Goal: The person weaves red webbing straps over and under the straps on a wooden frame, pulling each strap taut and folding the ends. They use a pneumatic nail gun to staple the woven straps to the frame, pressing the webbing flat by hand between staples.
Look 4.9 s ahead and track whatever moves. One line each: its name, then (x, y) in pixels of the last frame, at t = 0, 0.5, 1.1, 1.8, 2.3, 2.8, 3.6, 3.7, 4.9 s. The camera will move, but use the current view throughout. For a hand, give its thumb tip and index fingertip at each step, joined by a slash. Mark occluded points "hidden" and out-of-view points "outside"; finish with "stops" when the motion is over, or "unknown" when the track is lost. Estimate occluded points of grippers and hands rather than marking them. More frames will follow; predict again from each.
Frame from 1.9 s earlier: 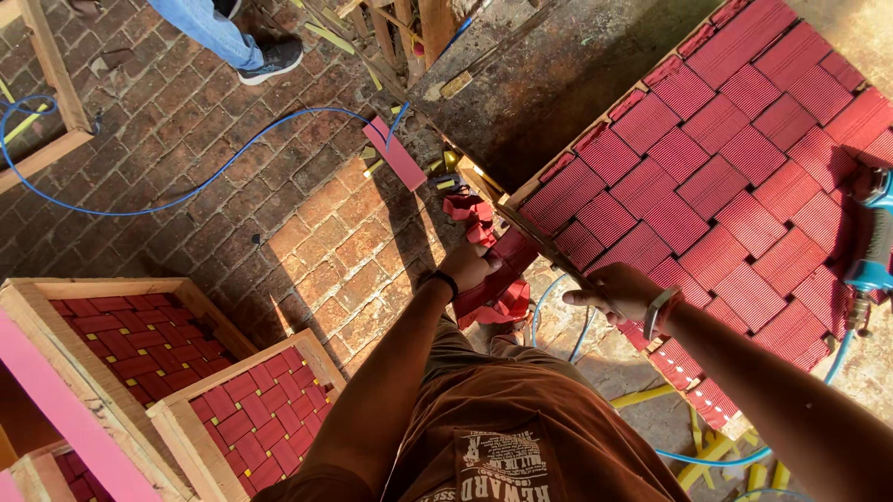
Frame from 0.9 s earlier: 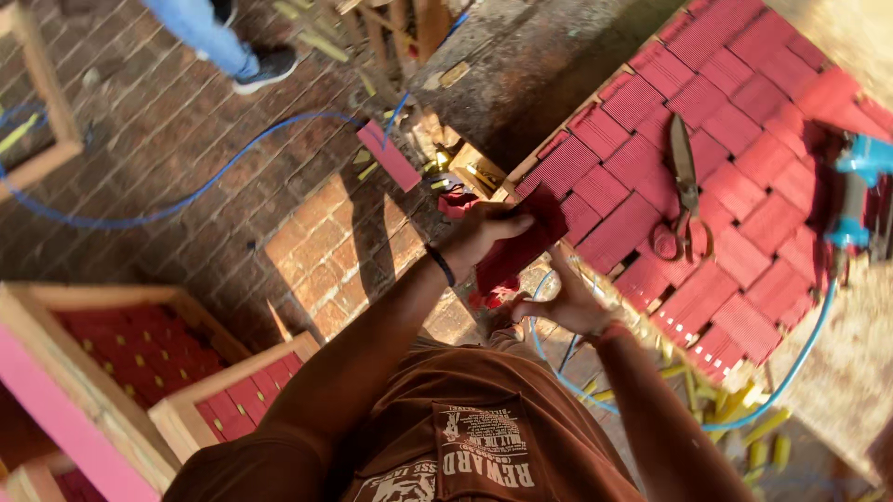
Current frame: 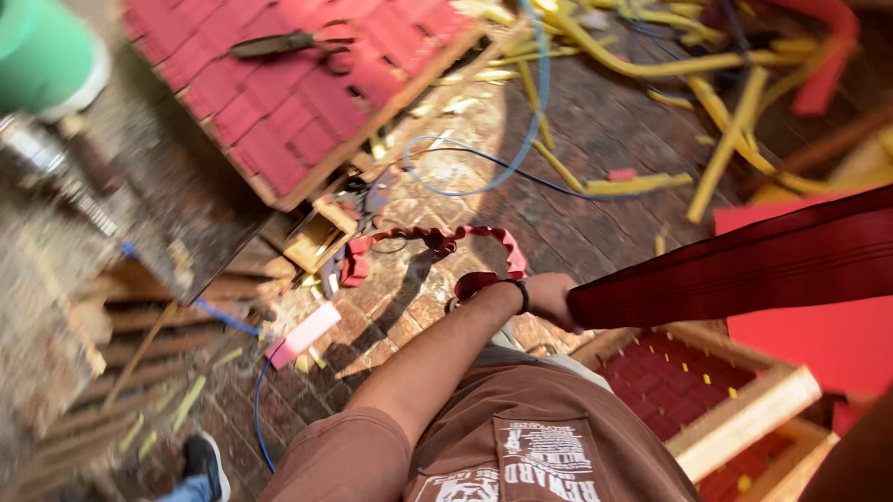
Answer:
long red webbing strap: (698, 276) (824, 376) (675, 497) (604, 301) stops
black smartphone: hidden hidden hidden hidden hidden hidden outside outside (242, 13)
left hand: (576, 333)/(571, 324) (810, 388)/(809, 384) outside/(768, 489) (425, 231)/(435, 231) (317, 172)/(327, 171) (303, 102)/(313, 105) (327, 143)/(257, 126) (327, 143)/(258, 126) unknown
right hand: outside outside outside (638, 217)/(631, 213) (487, 216)/(484, 211) (531, 209)/(528, 210) (308, 7)/outside outside (251, 1)/(245, 20)

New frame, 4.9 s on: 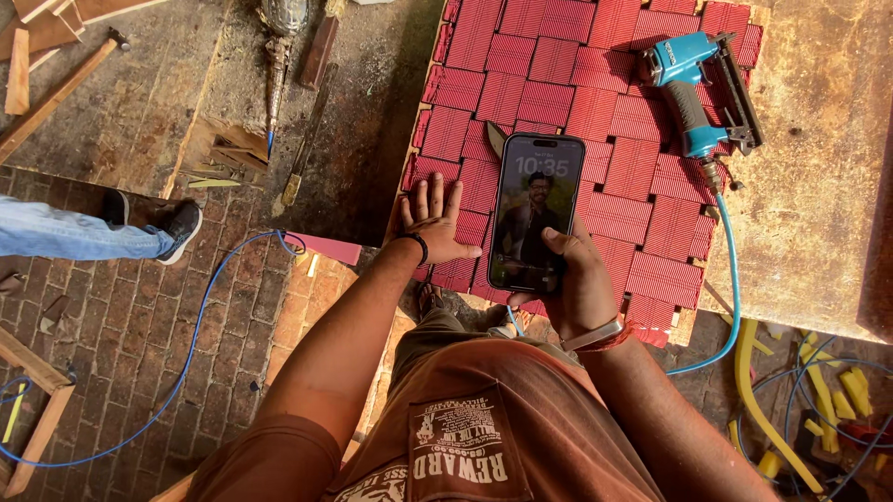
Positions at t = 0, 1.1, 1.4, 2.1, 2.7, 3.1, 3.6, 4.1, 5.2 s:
large metal scissors: (497, 139) (497, 139) (497, 139) (497, 139) (497, 139) (533, 238) hidden hidden (527, 195)
black smartphone: (536, 213) (593, 299) (604, 377) (517, 482) hidden hidden hidden hidden hidden
blue pneumatic nail gun: (698, 98) (698, 98) (698, 98) (698, 98) (698, 98) (698, 98) (698, 98) (698, 98) (703, 283)
right hand: (549, 232)/(534, 206) (665, 290)/(563, 256) (688, 382)/(599, 300) (515, 494)/(505, 483) (503, 468)/(513, 500) (500, 473)/(504, 461) (539, 448)/(547, 433) (586, 390)/(589, 373) (659, 301)/(699, 281)

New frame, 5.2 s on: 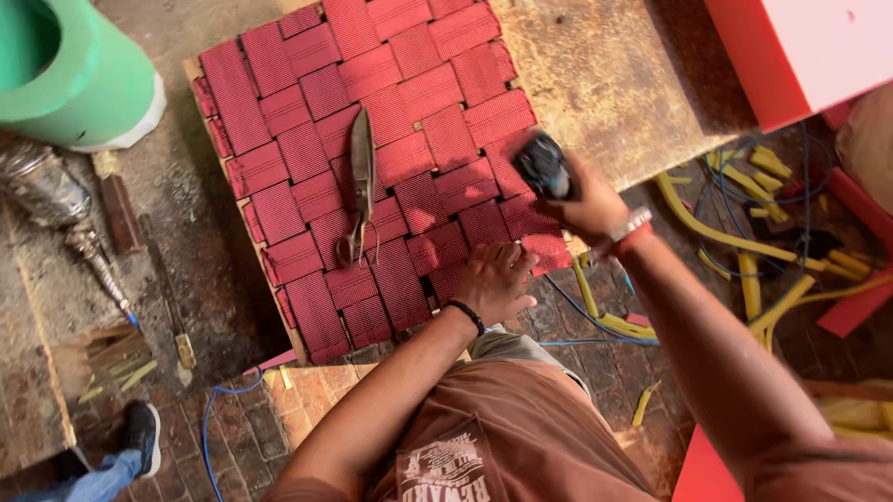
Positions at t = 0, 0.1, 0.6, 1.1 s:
blue pneumatic nail gun: (547, 170) (606, 248) (619, 300) (602, 291)
left hand: (528, 299)/(524, 261) (543, 291)/(539, 257) (553, 260)/(544, 255) (532, 269)/(537, 259)
right hand: (535, 205)/(553, 167) (584, 265)/(595, 257) (594, 306)/(607, 307) (590, 296)/(603, 308)

